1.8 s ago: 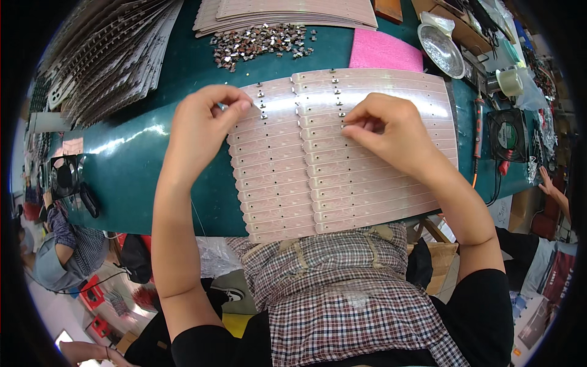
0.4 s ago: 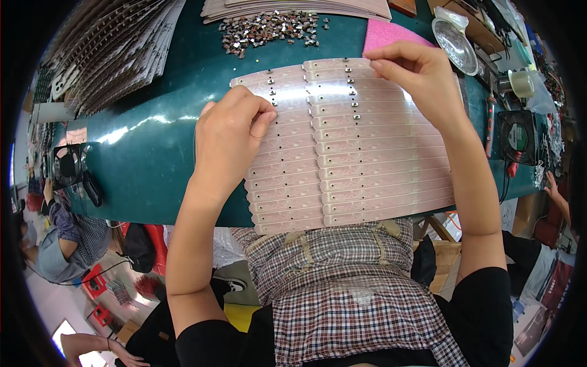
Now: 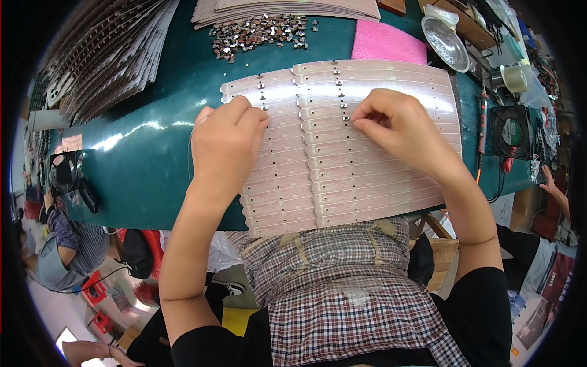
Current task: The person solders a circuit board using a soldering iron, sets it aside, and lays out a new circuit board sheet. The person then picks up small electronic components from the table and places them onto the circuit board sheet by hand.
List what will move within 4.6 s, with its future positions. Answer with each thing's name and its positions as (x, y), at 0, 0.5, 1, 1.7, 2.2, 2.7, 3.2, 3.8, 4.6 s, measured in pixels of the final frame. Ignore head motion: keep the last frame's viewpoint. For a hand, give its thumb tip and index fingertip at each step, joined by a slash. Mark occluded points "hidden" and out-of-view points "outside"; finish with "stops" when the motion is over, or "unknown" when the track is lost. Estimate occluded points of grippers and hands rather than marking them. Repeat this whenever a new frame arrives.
small metal component: hidden hidden (300, 48) (262, 115) (264, 123) (265, 124) (265, 125) (266, 126) (268, 131)
small metal component: hidden hidden hidden (305, 44) (352, 51) (373, 73) (369, 104) (349, 139) (350, 143)
left hand: (263, 121)/(260, 120) (249, 77)/(244, 73) (294, 50)/(286, 44) (248, 120)/(252, 112) (257, 130)/(253, 119) (258, 129)/(254, 121) (262, 130)/(261, 126) (260, 130)/(256, 124) (297, 43)/(292, 37)
right hand: (360, 122)/(360, 117) (353, 126)/(361, 123) (359, 143)/(358, 136) (309, 46)/(316, 39) (359, 54)/(355, 50) (378, 78)/(372, 70) (374, 109)/(371, 104) (358, 136)/(358, 133) (360, 136)/(363, 131)

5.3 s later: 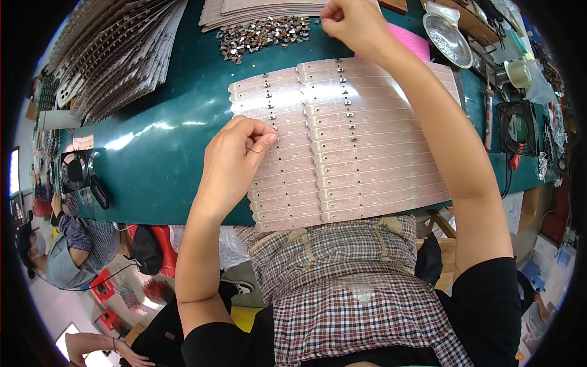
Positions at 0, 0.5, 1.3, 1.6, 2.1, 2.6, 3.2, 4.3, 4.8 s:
small metal component: (322, 18) (367, 61) (356, 147) stops
small metal component: hidden hidden hidden hidden hidden (286, 42) (269, 89) (277, 145) (278, 148)
small metal component: hidden hidden hidden hidden hidden hidden (305, 40) (377, 98) (361, 158)
left hand: (274, 137)/(265, 137) (273, 135)/(264, 134) (273, 140)/(266, 136) (260, 99)/(251, 97) (276, 57)/(268, 55) (284, 44)/(275, 39) (265, 93)/(259, 93) (274, 146)/(266, 145) (277, 148)/(272, 148)
right hand: (327, 24)/(328, 21) (374, 60)/(369, 58) (364, 148)/(366, 145) (363, 148)/(365, 144) (362, 152)/(366, 149) (365, 148)/(370, 144) (308, 41)/(312, 37) (388, 99)/(381, 93) (368, 159)/(369, 156)

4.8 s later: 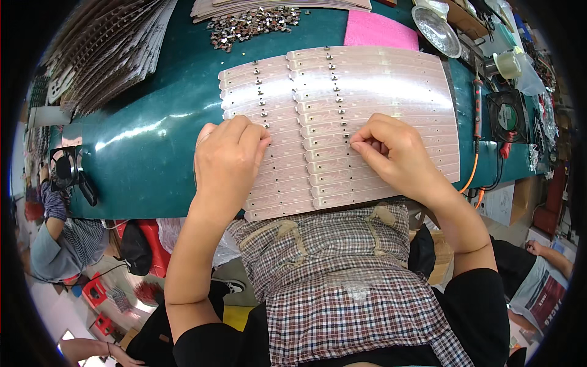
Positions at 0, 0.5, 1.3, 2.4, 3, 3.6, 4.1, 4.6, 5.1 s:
small metal component: hidden hidden (286, 39) (268, 143) (270, 145) stops
small metal component: hidden hidden hidden (358, 47) (370, 102) (351, 156) stops
small metal component: hidden hidden hidden hidden hidden hidden hidden (277, 35) (254, 67)
left hand: (265, 138)/(260, 137) (248, 92)/(240, 88) (279, 42)/(269, 40) (263, 147)/(256, 144) (265, 148)/(256, 148) (269, 150)/(262, 147) (263, 148)/(255, 143) (272, 34)/(271, 30) (252, 70)/(244, 70)
right hand: (359, 146)/(360, 143) (356, 148)/(358, 145) (345, 38)/(344, 33) (367, 51)/(359, 43) (379, 107)/(373, 97) (360, 156)/(361, 153) (359, 163)/(360, 158) (361, 165)/(365, 160) (302, 26)/(307, 23)

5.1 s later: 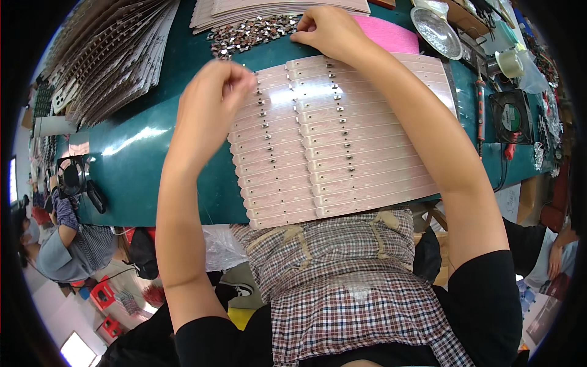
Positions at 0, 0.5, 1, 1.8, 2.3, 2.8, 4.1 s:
small metal component: (254, 78) (270, 170) (271, 169) (272, 167) (275, 169) stops
small metal component: (293, 36) (306, 25) (355, 66) (373, 102) (372, 119) (352, 173) (349, 181)
left hand: (252, 81)/(245, 80) (271, 171)/(265, 166) (268, 166)/(263, 162) (268, 164)/(262, 162) (273, 166)/(266, 163) (272, 168)/(265, 165) (262, 42)/(252, 42)
right hand: (302, 33)/(306, 30) (313, 30)/(315, 26) (362, 68)/(354, 57) (382, 105)/(375, 96) (382, 121)/(376, 113) (362, 171)/(361, 167) (356, 92)/(360, 87)

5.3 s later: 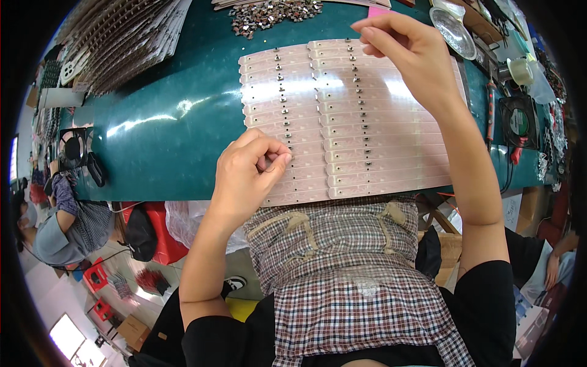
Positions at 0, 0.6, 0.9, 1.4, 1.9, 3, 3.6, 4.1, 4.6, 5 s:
small metal component: (359, 32) (377, 170) (369, 169) (367, 172) (367, 174) (368, 168) stops
small metal component: hidden hidden hidden hidden (271, 25) (293, 169) stops
small metal component: hidden hidden hidden hidden hidden (287, 19) (375, 51) (399, 118) (370, 175) (369, 176)
left hand: (285, 161)/(282, 155) (285, 160)/(284, 157) (276, 148)/(272, 142) (264, 53)/(258, 52) (268, 28)/(259, 25) (286, 174)/(284, 170) (284, 166)/(280, 160) (288, 168)/(285, 162) (283, 165)/(281, 158) (256, 108)/(252, 103)
right hand: (367, 36)/(360, 33) (384, 165)/(385, 159) (375, 169)/(378, 168) (372, 172)/(376, 169) (374, 179)/(375, 175) (292, 14)/(297, 12) (382, 54)/(375, 46) (408, 123)/(398, 112) (376, 176)/(379, 171) (374, 175)/(378, 171)

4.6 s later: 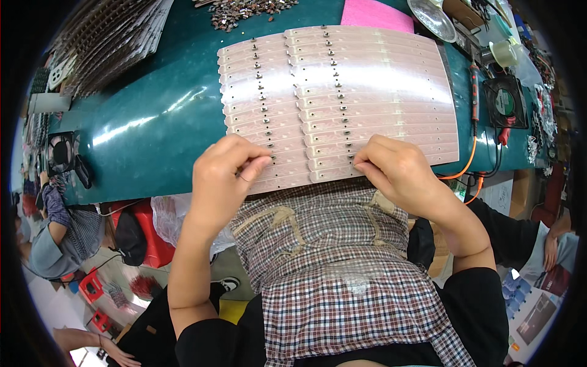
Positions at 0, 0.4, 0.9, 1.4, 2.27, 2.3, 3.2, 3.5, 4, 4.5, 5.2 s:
small metal component: hidden hidden hidden (232, 30) (278, 173) (278, 173) (277, 163) stops
small metal component: hidden hidden hidden hidden (273, 13) (272, 13) (295, 8) (306, 7) (313, 22) (320, 68) (328, 100)
left hand: (264, 160)/(261, 152) (233, 101)/(229, 97) (216, 58)/(215, 56) (230, 32)/(221, 33) (273, 177)/(266, 171) (273, 176)/(267, 170) (271, 163)/(266, 160) (270, 163)/(265, 160) (270, 164)/(264, 160) (272, 164)/(266, 161) (270, 161)/(262, 156)
right hand: (362, 166)/(365, 162) (360, 166)/(364, 161) (359, 172)/(366, 168) (370, 190)/(370, 184) (279, 13)/(281, 16) (281, 14)/(283, 16) (292, 1)/outside (309, 8)/(303, 5) (321, 27)/(314, 23) (327, 69)/(321, 62) (336, 103)/(329, 94)

